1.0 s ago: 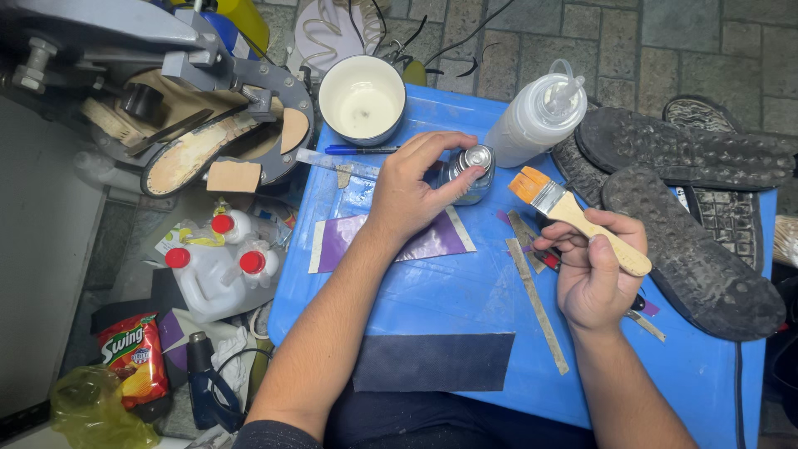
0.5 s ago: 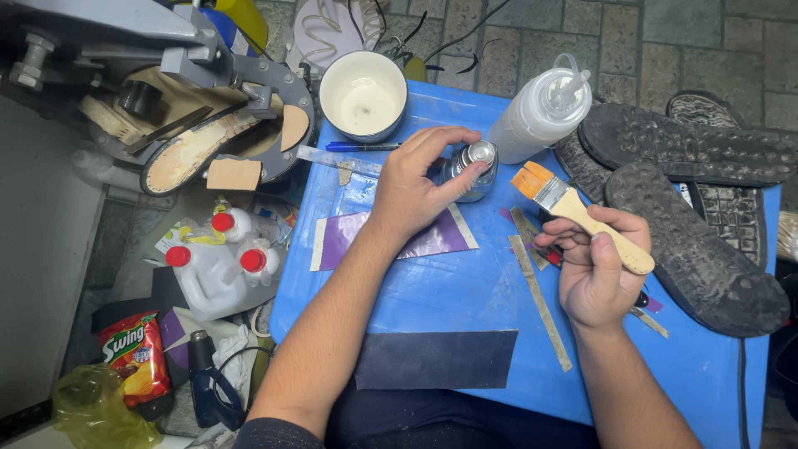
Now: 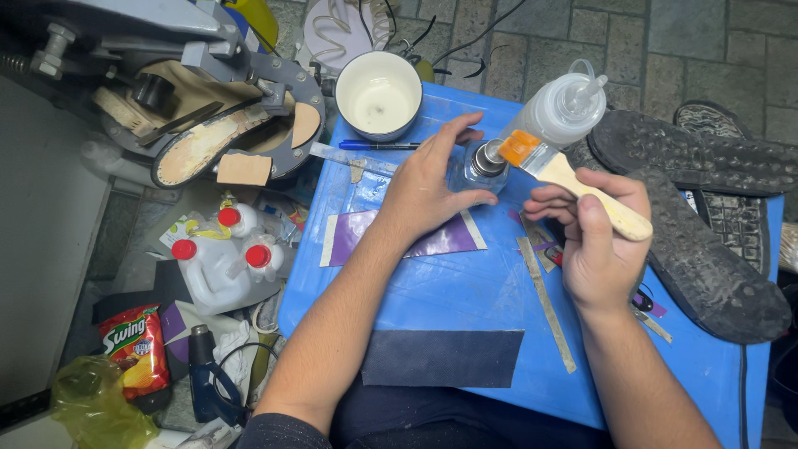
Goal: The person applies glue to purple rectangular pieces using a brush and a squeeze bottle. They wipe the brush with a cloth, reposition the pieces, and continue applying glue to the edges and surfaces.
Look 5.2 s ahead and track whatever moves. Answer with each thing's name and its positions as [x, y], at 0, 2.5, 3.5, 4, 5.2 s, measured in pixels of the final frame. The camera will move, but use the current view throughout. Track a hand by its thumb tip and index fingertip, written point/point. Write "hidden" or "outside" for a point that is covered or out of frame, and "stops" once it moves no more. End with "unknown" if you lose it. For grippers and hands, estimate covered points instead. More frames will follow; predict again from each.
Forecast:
wooden-handled brush with orange bristles: [571, 182] [566, 136] [560, 163] [535, 182] [533, 185]
white cloth: hidden [234, 330] [209, 337] [201, 295] [262, 303]
left hand: [501, 205]/[479, 110] [237, 340]/[220, 332] [228, 333]/[214, 340] [231, 298]/[173, 277] [354, 274]/[335, 262]
right hand: [589, 197]/[587, 175] [607, 169]/[601, 155] [571, 176]/[570, 154] [537, 195]/[533, 182] [530, 202]/[527, 188]

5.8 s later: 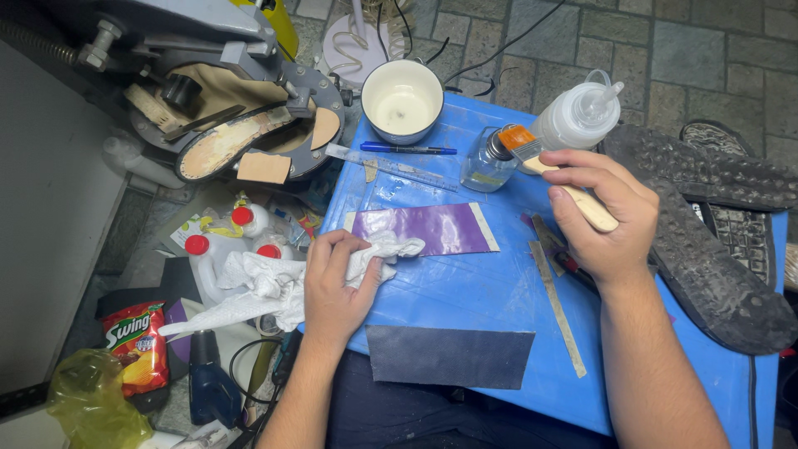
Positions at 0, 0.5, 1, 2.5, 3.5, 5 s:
wooden-handled brush with orange bristles: [555, 176] [527, 265] [475, 281] [416, 338] [415, 340] [374, 372]
white cloth: [292, 284] [351, 283] [389, 298] [364, 316] [359, 318] [356, 327]
purple rectangular piece with taped ends: [423, 231] [423, 231] [423, 231] [423, 231] [423, 231] [426, 360]
left hand: [378, 261]/[363, 249] [395, 248]/[380, 248] [424, 269]/[424, 248] [428, 292]/[445, 272] [426, 296]/[443, 276] [452, 342]/[444, 347]
right hand: [552, 188]/[551, 176] [561, 266]/[540, 258] [492, 284]/[473, 271] [481, 296]/[487, 236] [508, 306]/[518, 304] [494, 314]/[482, 293]

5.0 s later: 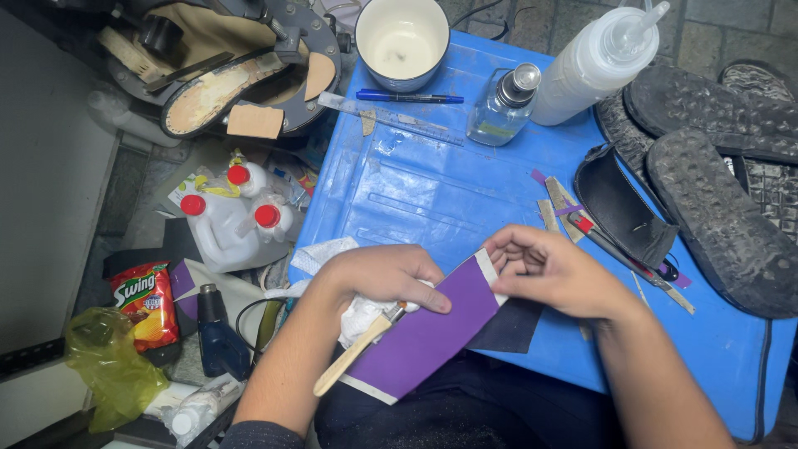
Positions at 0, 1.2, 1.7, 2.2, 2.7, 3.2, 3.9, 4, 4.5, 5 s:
wooden-handled brush with orange bristles: [368, 339] [330, 315] [364, 264] [418, 356] [412, 362] [401, 355] [401, 353] [402, 354] [414, 346] [415, 350]
white cloth: [349, 293] [318, 276] [328, 227] [340, 320] stops
purple rectangular piece with taped ends: [421, 328] [396, 282] [393, 230] [387, 215] stops
purple rectangular piece with taped ends and black back: [509, 327] [509, 327] [515, 302] [502, 269] [504, 297] [492, 302] [487, 307] [489, 309] [501, 305] [538, 294]
left hand: [448, 311]/[442, 314] [408, 269]/[401, 274] [412, 219]/[390, 173] [448, 278]/[447, 266] [450, 295]/[457, 282] [442, 295]/[447, 288] [445, 292]/[452, 284] [450, 293]/[455, 284] [457, 287]/[460, 280] [453, 297]/[458, 275]
right hand: [495, 281]/[483, 259] [492, 373]/[481, 302] [573, 304]/[572, 290] [528, 302]/[580, 235] [485, 355]/[502, 281] [561, 299]/[605, 234] [585, 271]/[571, 267] [575, 293]/[562, 277] [571, 316]/[562, 255] [605, 311]/[612, 299]

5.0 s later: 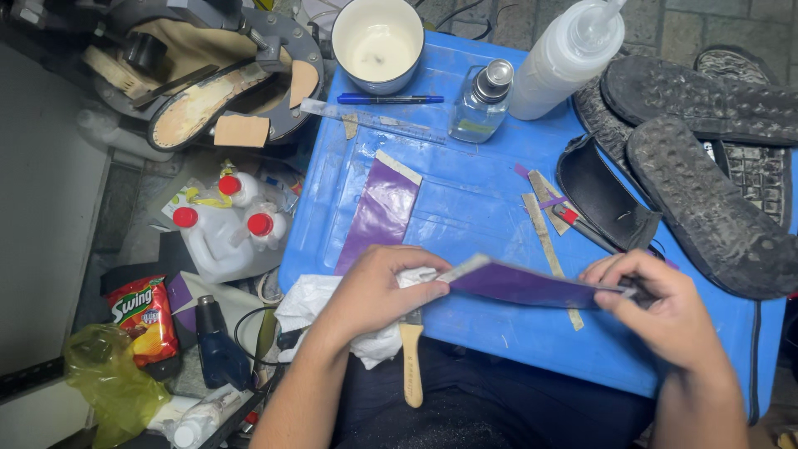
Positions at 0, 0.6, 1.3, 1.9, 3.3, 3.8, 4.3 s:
wooden-handled brush with orange bristles: [411, 345] [442, 376] [419, 370] [433, 351] [508, 274] [525, 278] [511, 275]
white cloth: [343, 318] [362, 321] [365, 327] [370, 326] [408, 312] [396, 303] [427, 318]
purple rectangular piece with taped ends and black back: [530, 286] [494, 324] [464, 335] [469, 308] [478, 252] stops
left hand: [446, 292]/[450, 271] [486, 317]/[476, 313] [466, 315]/[462, 316] [463, 284]/[462, 284] [448, 254]/[461, 236] [402, 228]/[422, 218] [465, 256]/[470, 255]
right hand: [597, 299]/[603, 287] [494, 270]/[502, 262] [528, 255]/[516, 259] [491, 285]/[520, 214] [512, 279]/[501, 264] [538, 277]/[523, 267] [520, 285]/[517, 269]

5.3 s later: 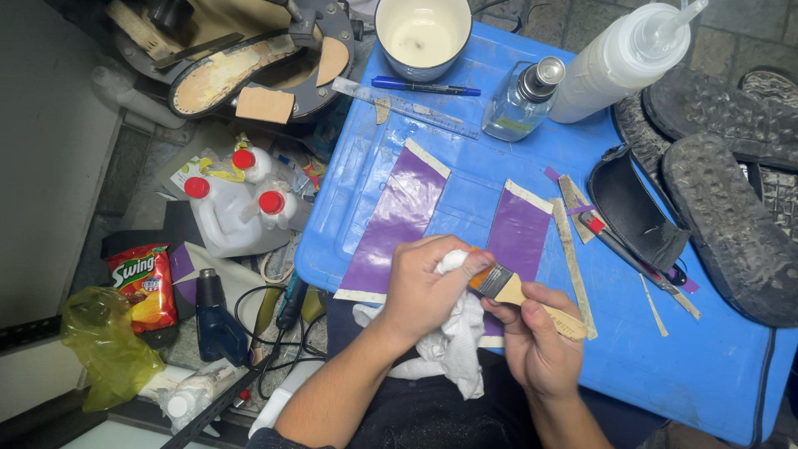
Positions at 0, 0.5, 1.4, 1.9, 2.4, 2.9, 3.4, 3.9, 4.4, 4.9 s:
wooden-handled brush with orange bristles: [521, 294] [600, 294] [631, 252] [577, 124] [600, 262] [688, 440] [626, 365] [639, 349] [647, 350] [630, 353]
white cloth: [443, 331] [326, 294] [247, 296] stops
purple rectangular piece with taped ends: [394, 221] [394, 221] [394, 221] [386, 198] [382, 189] [378, 184] stops
purple rectangular piece with taped ends and black back: [511, 256] [511, 256] [504, 246] [464, 254] stops
white plastic squeeze bottle: [617, 65] [617, 65] [617, 65] [619, 48] [670, 191] [656, 330] [621, 355] [617, 311] [620, 319] [626, 325]
left hand: [486, 258]/[482, 262] [316, 215]/[301, 212] [511, 298]/[510, 248] [432, 238]/[410, 214] [442, 228]/[433, 190] [627, 343]/[628, 262] [597, 299]/[602, 283] [569, 361]/[568, 313] [485, 338]/[468, 303] [594, 305]/[590, 284]
right hand: [535, 305]/[527, 287] [613, 299]/[599, 284] [644, 208]/[609, 216] [664, 73]/[577, 46] [723, 183]/[665, 143] [626, 417]/[618, 403] [562, 367]/[604, 300] [570, 327]/[615, 287] [579, 347]/[620, 285] [544, 332]/[617, 274]

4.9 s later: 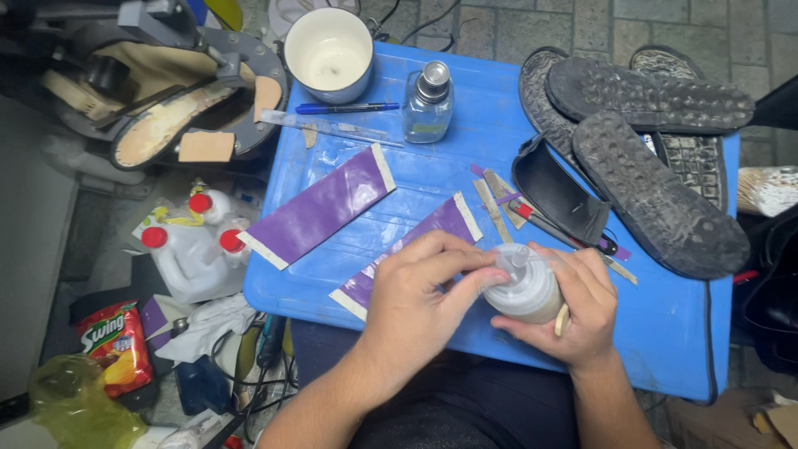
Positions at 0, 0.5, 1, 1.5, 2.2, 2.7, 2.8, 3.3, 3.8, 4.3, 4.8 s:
wooden-handled brush with orange bristles: [561, 321] [548, 310] [555, 312] [631, 319] [635, 319] [630, 323] [619, 321] [598, 391] [602, 310] [594, 255] [587, 251]
purple rectangular piece with taped ends and black back: [405, 253] [405, 253] [405, 253] [405, 253] [405, 253] [405, 253] [405, 253] [405, 253] [405, 253] [413, 259] [389, 269]
white plastic squeeze bottle: [526, 288] [510, 282] [513, 286] [577, 293] [583, 292] [577, 295] [566, 293] [527, 284] [616, 262] [591, 204] [570, 202]
left hand: [502, 277]/[498, 259] [454, 251]/[452, 250] [428, 248]/[413, 245] [184, 288]/[178, 277] [235, 289]/[256, 266] [226, 285]/[233, 265] [280, 273]/[273, 250] [545, 318]/[508, 245] [505, 302]/[492, 233] [473, 273]/[444, 210] [444, 299]/[442, 232]
right hand: [487, 317]/[536, 250] [490, 311]/[518, 247] [496, 316]/[522, 247] [557, 317]/[590, 275] [567, 321]/[586, 269] [557, 317]/[587, 274] [546, 317]/[578, 273] [586, 365]/[563, 314] [659, 283]/[582, 242] [611, 210]/[582, 206] [569, 217]/[563, 215]

